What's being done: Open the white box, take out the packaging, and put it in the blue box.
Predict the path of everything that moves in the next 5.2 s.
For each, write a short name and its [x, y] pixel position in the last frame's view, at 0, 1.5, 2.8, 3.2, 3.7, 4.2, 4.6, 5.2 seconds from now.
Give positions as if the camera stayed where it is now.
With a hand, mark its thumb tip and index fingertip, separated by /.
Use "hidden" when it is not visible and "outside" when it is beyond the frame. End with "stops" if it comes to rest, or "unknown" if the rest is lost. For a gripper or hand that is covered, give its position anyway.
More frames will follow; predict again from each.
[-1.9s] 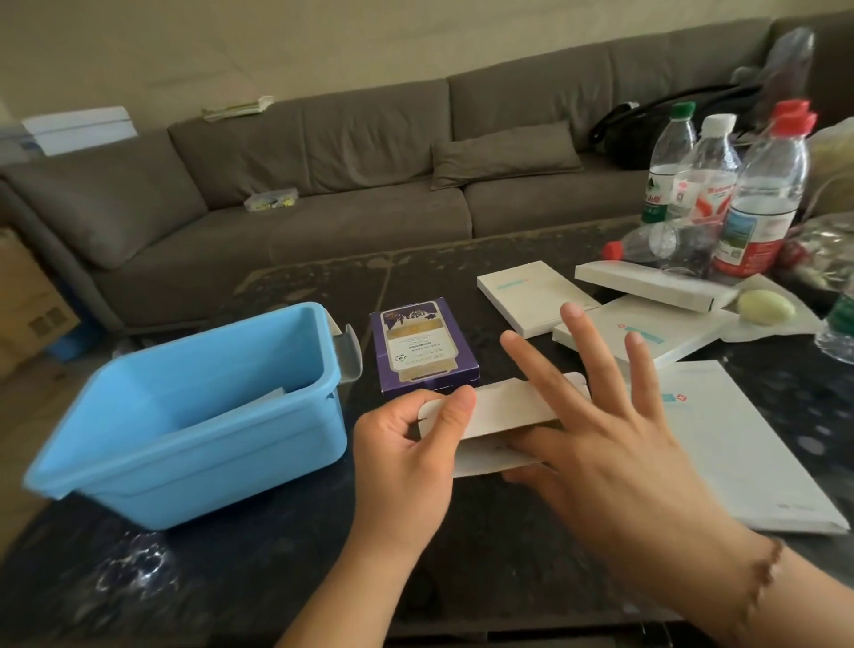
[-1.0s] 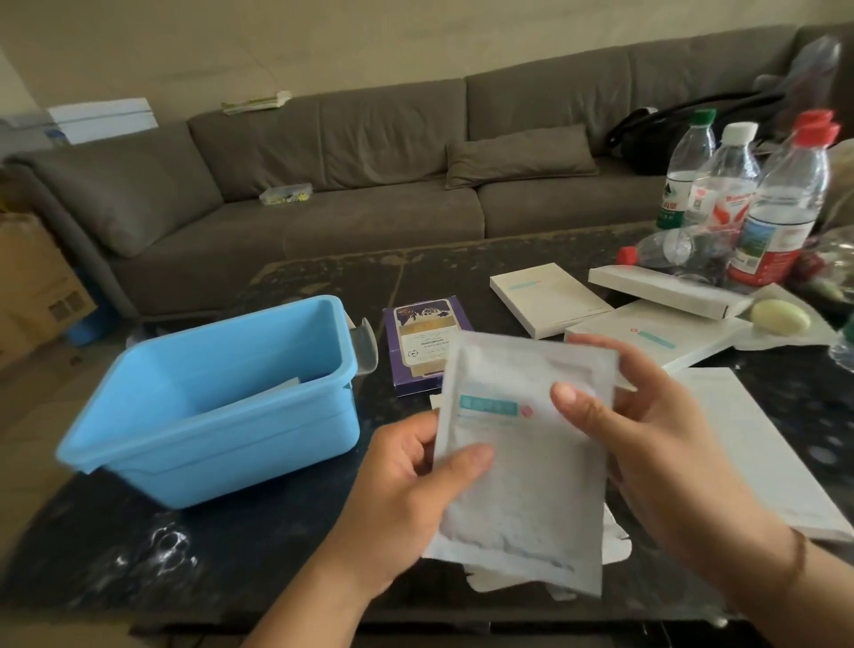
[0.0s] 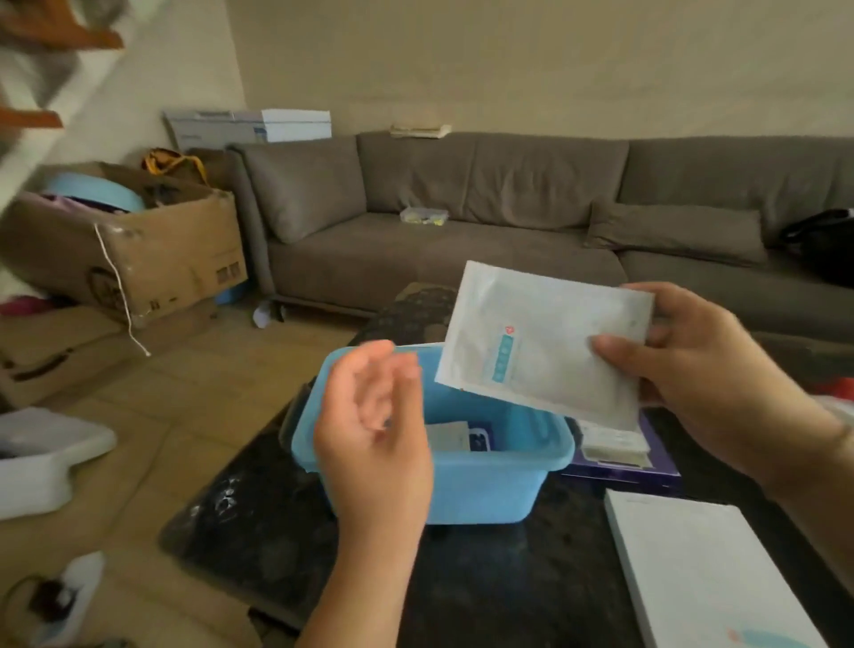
white carton with teal label: [707, 581] [707, 581] [729, 562] [750, 569] [698, 569] stops
white sachet with teal label: [547, 343] [392, 425] stops
white sachet with teal label: hidden hidden hidden hidden outside [781, 502] [637, 443] [442, 403]
left hand: [415, 357]/[396, 345] [537, 455]/[529, 433] [818, 568]/[780, 584] [826, 612]/[798, 620] outside [828, 602]/[756, 520] [665, 461]/[615, 429] [302, 360]/[290, 343]
right hand: [588, 340]/[596, 299] [493, 407]/[479, 373] [831, 647]/[791, 621] unknown

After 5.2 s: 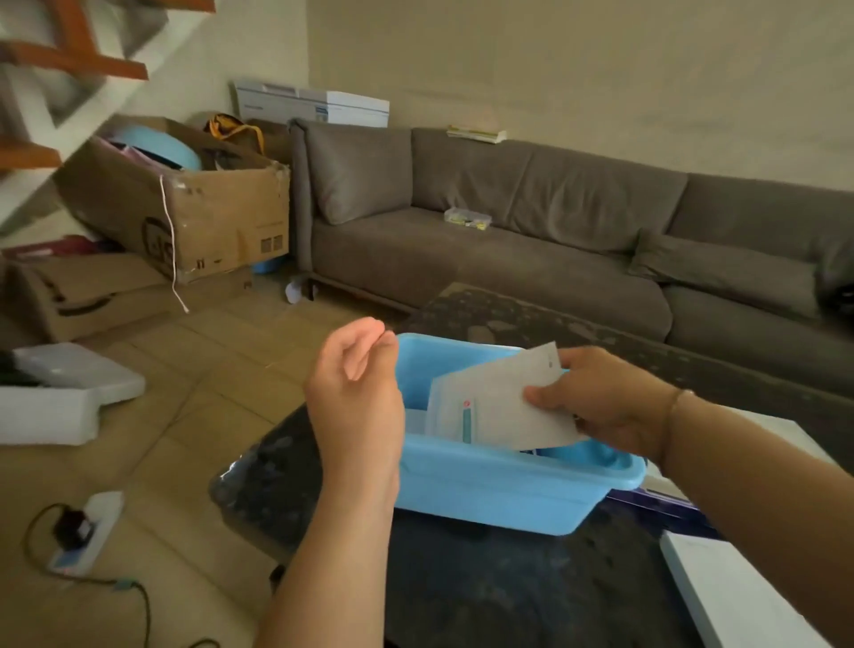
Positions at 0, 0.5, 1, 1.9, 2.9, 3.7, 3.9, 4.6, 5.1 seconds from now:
white carton with teal label: [741, 601] [741, 601] [741, 601] [741, 601] [779, 622] [793, 632] [798, 634] [825, 647] outside
white sachet with teal label: [500, 404] [462, 422] [464, 427] [521, 438] stops
left hand: [389, 336]/[383, 317] [380, 336]/[376, 321] [390, 336]/[389, 319] outside outside outside outside outside outside
right hand: [520, 394]/[514, 379] [475, 428]/[492, 419] [506, 430]/[496, 388] outside outside outside outside outside outside

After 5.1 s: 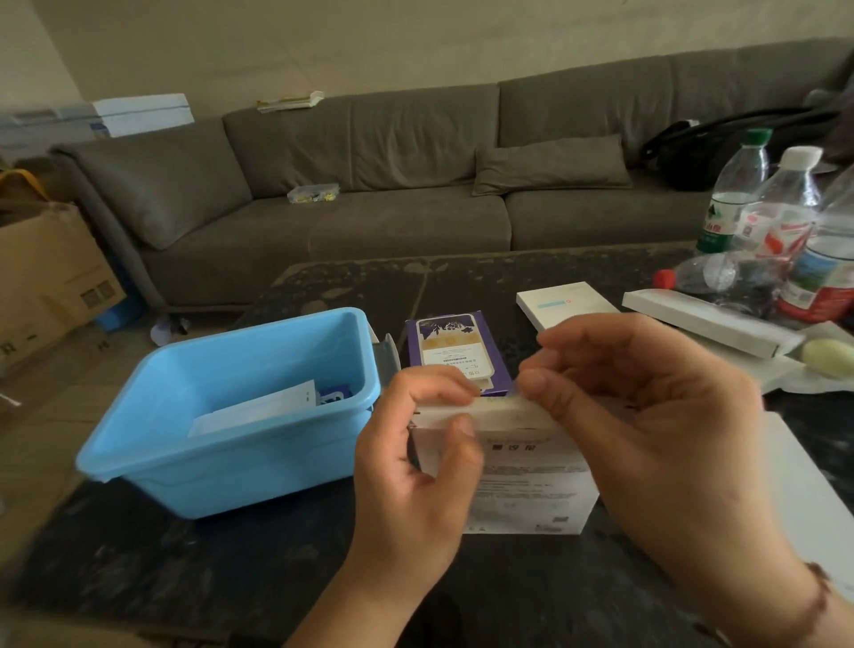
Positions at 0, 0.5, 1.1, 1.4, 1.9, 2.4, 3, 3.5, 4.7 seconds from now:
white carton with teal label: [520, 470] [522, 464] [521, 465] [517, 461] [498, 456] [510, 429] [457, 357] stops
white carton with teal label: [747, 367] [747, 367] [747, 367] [747, 367] [747, 367] [747, 367] [747, 367] [669, 360] [481, 516]
left hand: [471, 406]/[476, 390] [483, 400]/[484, 395] [492, 411]/[494, 400] [485, 410]/[486, 397] [482, 382]/[483, 373] [508, 401]/[463, 366] [465, 402]/[435, 352] [484, 433]/[477, 403] [491, 504]/[522, 481]
right hand: [523, 379]/[536, 340] [532, 375]/[527, 333] [498, 356]/[489, 324] [504, 362]/[485, 327] [509, 419]/[493, 393] [535, 463]/[552, 377] [528, 400]/[525, 398] [635, 405]/[650, 368] [484, 499]/[491, 423]

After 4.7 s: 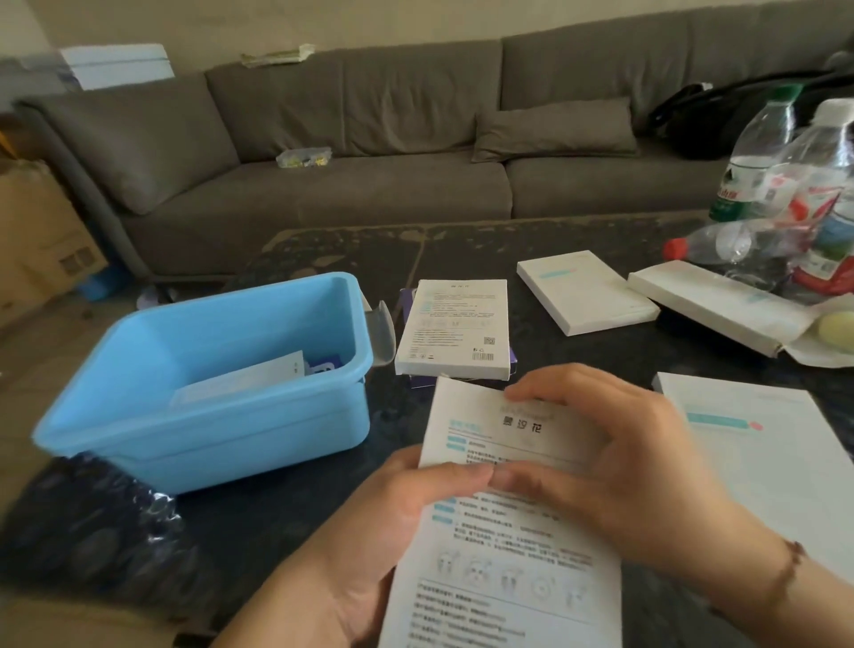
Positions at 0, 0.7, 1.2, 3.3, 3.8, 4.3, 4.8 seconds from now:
white carton with teal label: [514, 528] [478, 547] [451, 545] [628, 426] [537, 427] [476, 564] [541, 453]
white sachet with teal label: hidden hidden hidden hidden [506, 426] [573, 490] [465, 521]
left hand: [495, 485]/[528, 459] [479, 503]/[509, 492] [462, 509]/[488, 497] [580, 520]/[597, 374] [529, 435]/[516, 403] [432, 518]/[464, 462] [306, 396]/[422, 448]
right hand: [489, 481]/[497, 396] [542, 404]/[537, 430] [518, 494]/[505, 396] unknown

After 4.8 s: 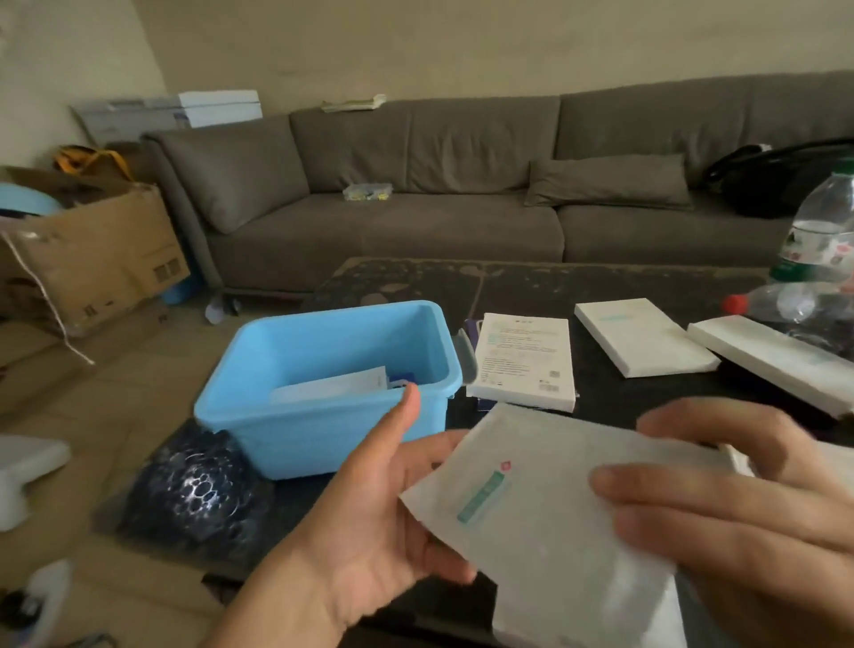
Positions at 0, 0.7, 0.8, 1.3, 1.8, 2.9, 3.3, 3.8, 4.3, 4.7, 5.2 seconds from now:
white carton with teal label: [587, 621] [587, 621] [587, 621] [587, 621] [587, 621] [621, 529] [639, 476] [632, 490] [603, 496] [569, 503] [569, 503]
white sachet with teal label: [567, 514] [347, 328] [319, 318] [316, 378] [310, 388] [333, 382] stops
white sachet with teal label: hidden hidden hidden hidden hidden hidden hidden hidden [648, 586] [643, 489] [517, 498]
left hand: [439, 398]/[525, 453] [275, 342]/[264, 319] [249, 334]/[233, 321] [164, 346]/[163, 332] [146, 336]/[143, 321] [582, 559]/[561, 552] [591, 429]/[591, 466] [591, 440]/[600, 473] [588, 548]/[588, 564] [521, 444]/[613, 542] [482, 453]/[454, 380]
right hand: [637, 496]/[603, 489] [427, 308]/[425, 274] [393, 296]/[387, 274] [354, 354]/[347, 346] [358, 367]/[370, 353] [782, 437]/[771, 434] [668, 500]/[663, 499] [661, 526]/[662, 547] outside [798, 492]/[734, 472] [578, 529]/[565, 437]

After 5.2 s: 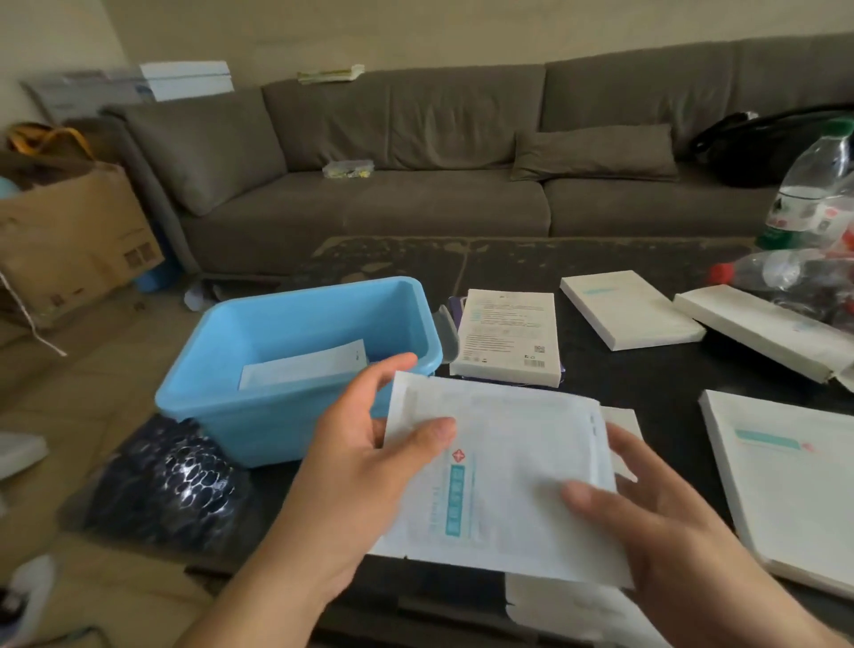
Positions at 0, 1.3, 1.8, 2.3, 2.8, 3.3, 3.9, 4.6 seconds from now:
white carton with teal label: [587, 588] [587, 588] [587, 588] [587, 588] [625, 516] [676, 459] [649, 452] [646, 484]
white sachet with teal label: [500, 477] [303, 368] [304, 371] [301, 364] stops
white sachet with teal label: hidden hidden hidden hidden hidden hidden [576, 470] [730, 602]
left hand: [462, 433]/[432, 357] [128, 339]/[107, 318] [121, 339]/[99, 319] [527, 606]/[563, 571] [541, 618]/[558, 577] [564, 416]/[570, 431] [570, 404]/[579, 424] [576, 536]/[563, 557]
right hand: [562, 510]/[549, 413] [294, 364]/[308, 358] [351, 357]/[340, 357] [623, 372]/[600, 368] [747, 456]/[722, 425] [645, 496]/[634, 475] [604, 496]/[642, 496] [853, 538]/[809, 539]

